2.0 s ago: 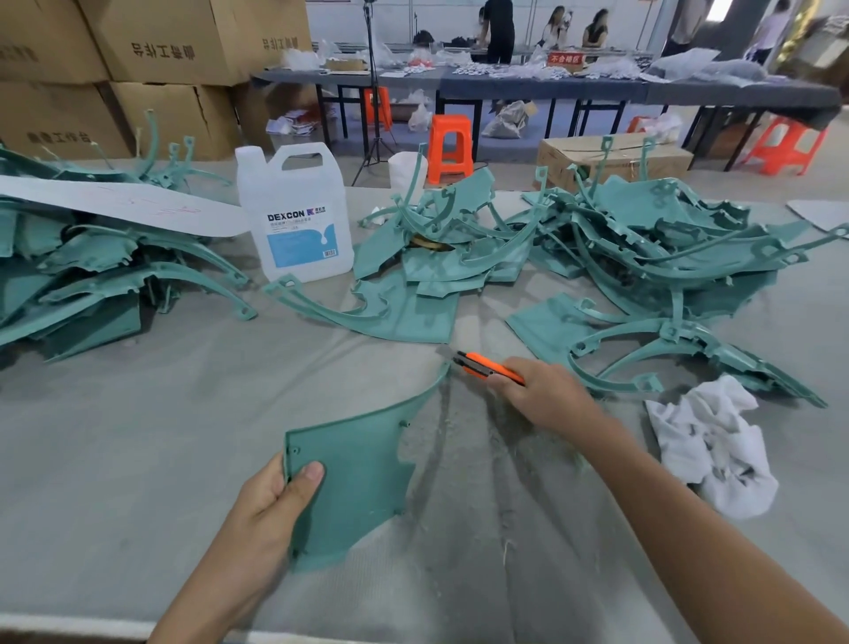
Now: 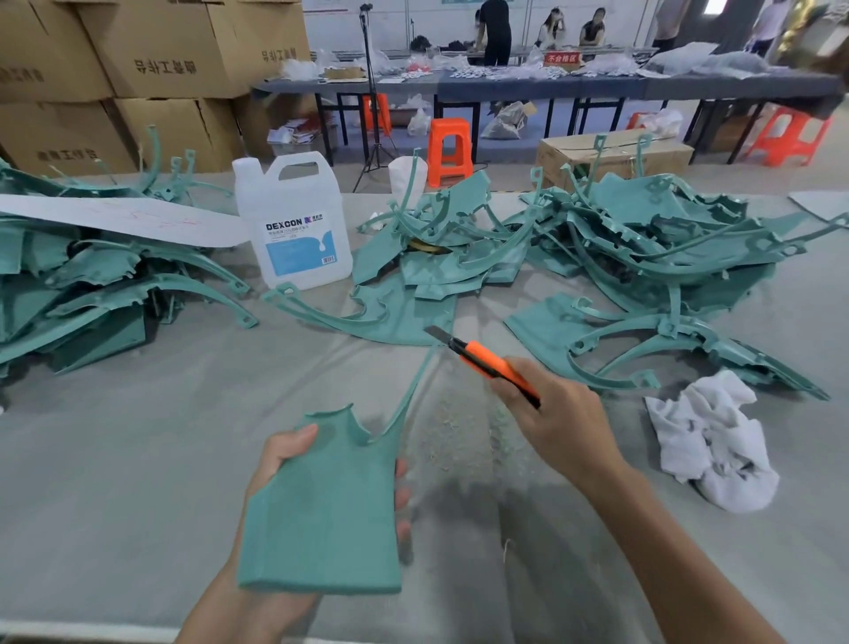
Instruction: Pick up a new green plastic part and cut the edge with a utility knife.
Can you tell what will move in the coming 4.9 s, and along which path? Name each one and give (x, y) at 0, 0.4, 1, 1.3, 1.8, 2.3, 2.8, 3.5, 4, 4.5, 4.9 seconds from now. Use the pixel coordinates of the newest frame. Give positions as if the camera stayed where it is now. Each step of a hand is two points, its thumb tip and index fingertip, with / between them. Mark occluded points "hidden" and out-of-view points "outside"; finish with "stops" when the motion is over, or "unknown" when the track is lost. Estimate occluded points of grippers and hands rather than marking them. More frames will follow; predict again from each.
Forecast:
green plastic part with curved arm: hidden hidden (348, 480) (294, 476) (257, 447) (217, 426) (372, 412) (382, 411) stops
orange utility knife: (494, 365) (487, 375) (514, 352) (484, 390) (510, 427) (494, 437) (533, 426) (468, 447) (462, 447) (457, 454) (469, 431)
right hand: (498, 378)/(497, 366) (493, 391)/(494, 379) (493, 393)/(495, 397) (461, 423)/(459, 421) (511, 451)/(514, 411) (497, 456)/(492, 415) (529, 447)/(524, 437) (473, 460)/(471, 439) (466, 460)/(468, 444) (465, 464)/(467, 453) (476, 445)/(481, 441)

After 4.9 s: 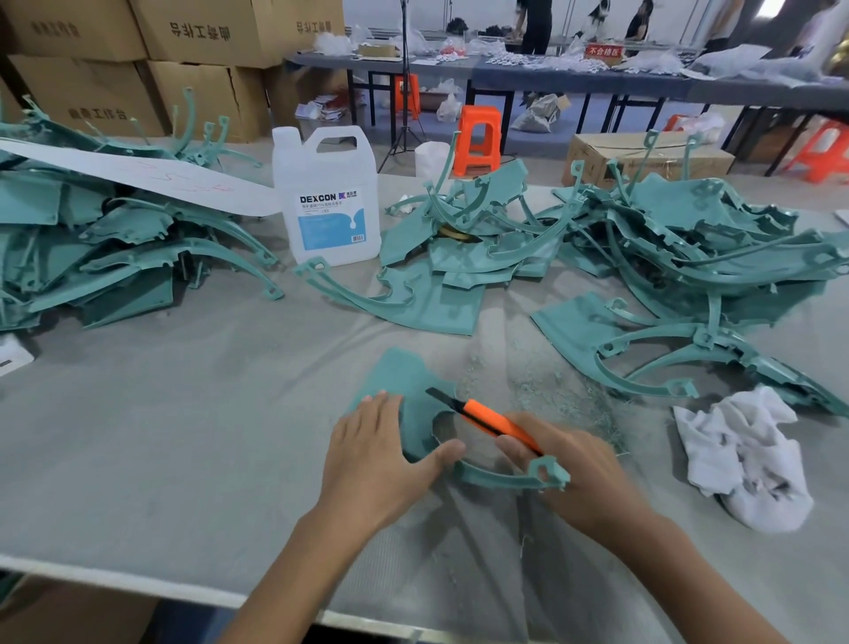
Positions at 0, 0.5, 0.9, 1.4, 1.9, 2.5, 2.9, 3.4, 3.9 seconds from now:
green plastic part with curved arm: (409, 396) (416, 407) (415, 406) (424, 417) (422, 421) (422, 420) (423, 423) (430, 414) (438, 447)
orange utility knife: (494, 422) (499, 431) (504, 430) (510, 454) (511, 445) (515, 442) (529, 430) (542, 432) (542, 391)
left hand: (455, 440)/(399, 394) (456, 440)/(397, 391) (457, 441)/(399, 391) (434, 456)/(406, 382) (431, 454)/(406, 386) (431, 455)/(407, 387) (432, 459)/(410, 390) (450, 467)/(417, 378) (453, 503)/(438, 401)
right hand: (502, 438)/(504, 434) (507, 446)/(513, 454) (513, 444)/(518, 451) (521, 471)/(512, 452) (528, 466)/(517, 446) (532, 451)/(522, 442) (542, 446)/(534, 440) (559, 446)/(548, 434) (562, 409)/(548, 404)

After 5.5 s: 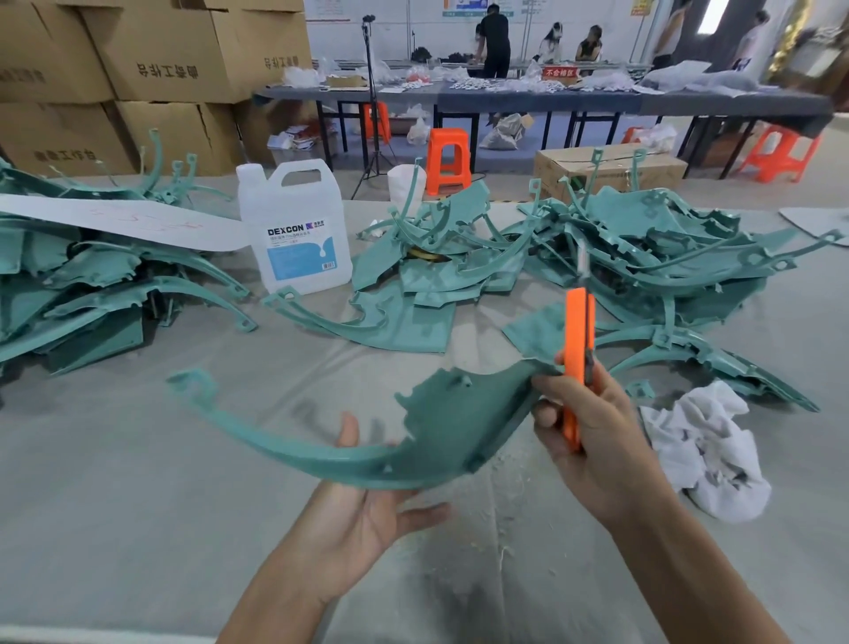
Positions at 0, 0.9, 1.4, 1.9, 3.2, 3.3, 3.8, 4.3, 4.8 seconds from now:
green plastic part with curved arm: (451, 425) (446, 387) (444, 386) (436, 392) (393, 371) (386, 379) (397, 356) (407, 360) (427, 375)
orange utility knife: (577, 345) (517, 393) (528, 382) (499, 394) (453, 423) (448, 420) (484, 357) (503, 336) (516, 341)
left hand: (373, 400)/(434, 431) (430, 403)/(444, 377) (425, 404)/(439, 380) (424, 401)/(438, 383) (389, 371)/(411, 392) (392, 372)/(381, 421) (402, 375)/(385, 409) (407, 381)/(422, 379) (430, 396)/(443, 352)
right hand: (529, 384)/(551, 369) (507, 422)/(519, 416) (535, 400)/(538, 420) (510, 411)/(512, 428) (463, 463)/(461, 468) (461, 457)/(458, 465) (483, 386)/(488, 409) (500, 354)/(508, 388) (513, 358)/(512, 394)

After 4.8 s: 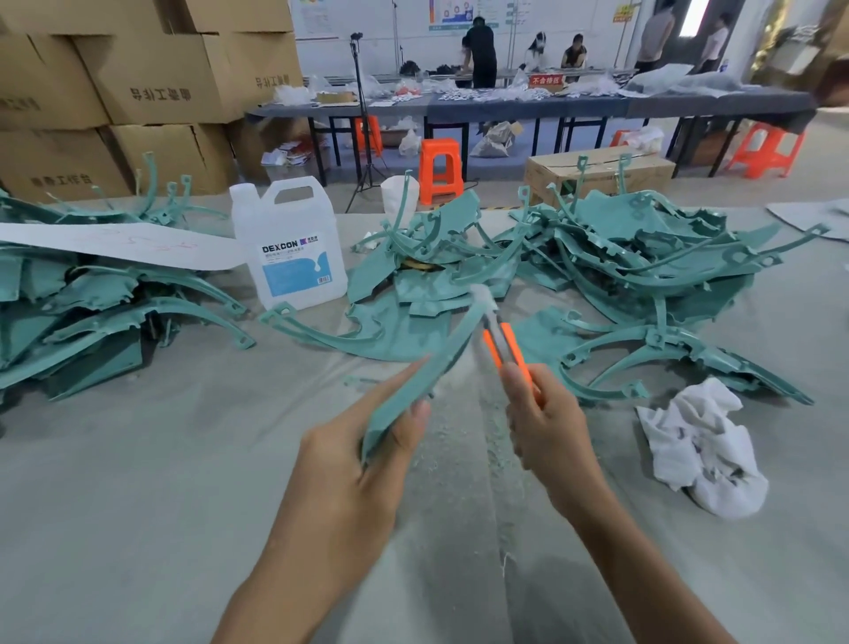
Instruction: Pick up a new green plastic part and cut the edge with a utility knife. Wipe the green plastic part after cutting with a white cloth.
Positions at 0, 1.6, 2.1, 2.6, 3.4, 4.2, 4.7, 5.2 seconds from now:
green plastic part with curved arm: (418, 385) (372, 457) (418, 481) (389, 376) (394, 451) (435, 508) (463, 548) (546, 546)
orange utility knife: (505, 348) (586, 497) stops
white cloth: (703, 445) (718, 446) (441, 386) (384, 467) (520, 390) (490, 291) (477, 245) (511, 262)
left hand: (422, 406)/(433, 362) (329, 428)/(390, 421) (378, 400)/(458, 399) (329, 396)/(434, 406) (384, 445)/(404, 417) unknown
right hand: (506, 365)/(507, 400) (728, 449)/(736, 441) (429, 412)/(422, 374) (370, 463)/(375, 399) (572, 344)/(518, 363) unknown

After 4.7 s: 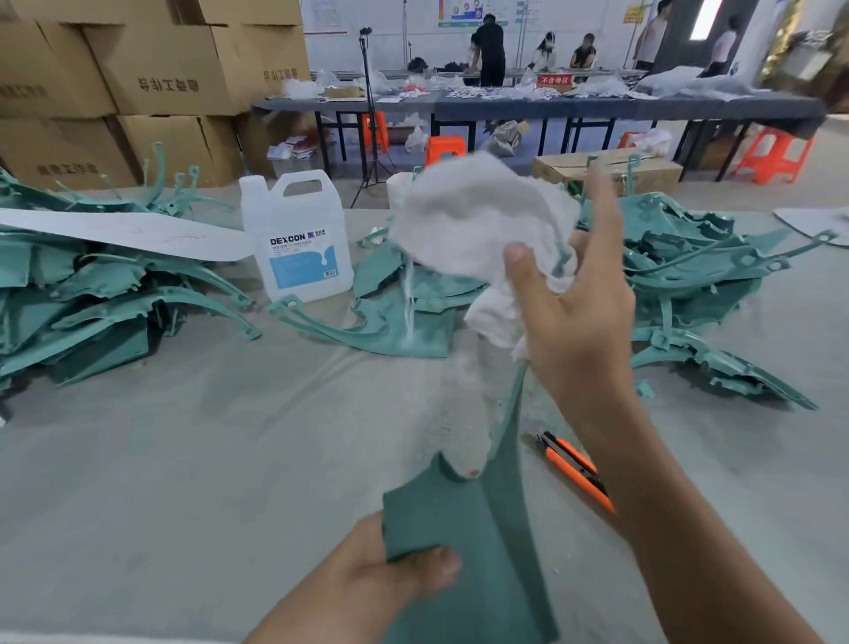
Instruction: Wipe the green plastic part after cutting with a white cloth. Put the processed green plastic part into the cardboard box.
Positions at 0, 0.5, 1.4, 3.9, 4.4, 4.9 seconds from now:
green plastic part with curved arm: (467, 538) (549, 538) (410, 423) hidden hidden hidden
white cloth: (491, 239) (523, 256) (481, 409) hidden (740, 436) (781, 491)
green plastic part with curved arm: (545, 343) (545, 343) (545, 343) hidden (505, 370) (402, 423)
left hand: (454, 558)/(474, 499) (513, 553)/(519, 502) (410, 421)/(431, 387) unknown
right hand: (515, 243)/(582, 173) (565, 240)/(546, 245) (456, 465)/(431, 395) unknown

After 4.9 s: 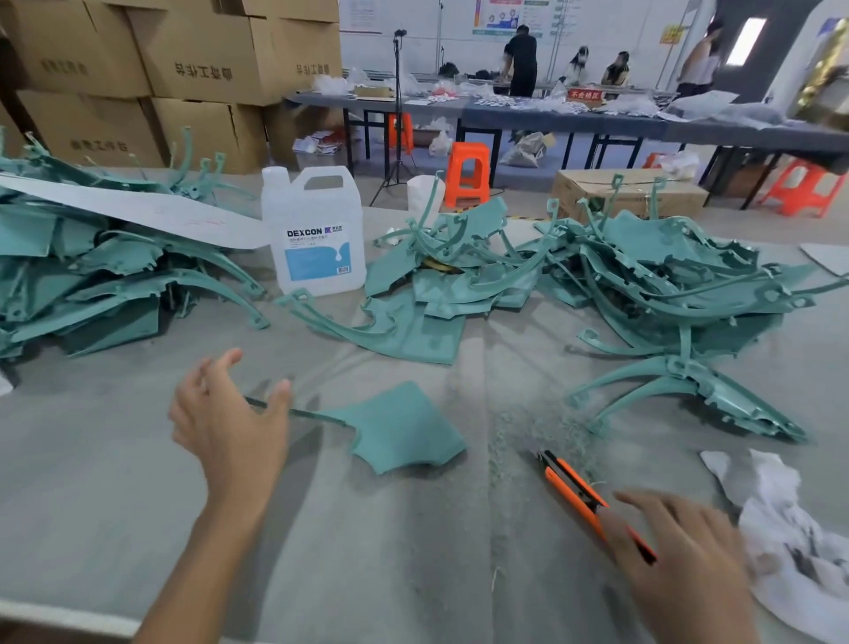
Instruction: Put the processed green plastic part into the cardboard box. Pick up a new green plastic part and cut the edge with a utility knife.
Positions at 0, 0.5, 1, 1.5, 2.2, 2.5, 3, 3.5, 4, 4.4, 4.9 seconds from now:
orange utility knife: (593, 505) (568, 460) (531, 444) (509, 465) (468, 463) (469, 468) (466, 478) (451, 486) (523, 407) (512, 400) (455, 458)
green plastic part with curved arm: (401, 428) (410, 427) (415, 383) (434, 422) (432, 414) (432, 414) (433, 412) (435, 412) (431, 426) (443, 440) (391, 440)
left hand: (284, 387)/(242, 360) (459, 464)/(399, 393) (410, 381)/(392, 400) (429, 400)/(411, 397) (403, 417)/(403, 409) (405, 416)/(399, 409) (403, 418)/(401, 412) (405, 419)/(402, 412) (412, 421)/(410, 410) (430, 424)/(423, 384) (388, 501)/(375, 410)
right hand: (621, 508)/(625, 516) (560, 498)/(569, 460) (523, 484)/(536, 451) (511, 491)/(508, 450) (463, 472)/(460, 427) (463, 483)/(461, 438) (460, 482)/(457, 443) (451, 487)/(440, 459) (514, 423)/(518, 385) (480, 418)/(505, 390) (434, 474)/(445, 458)

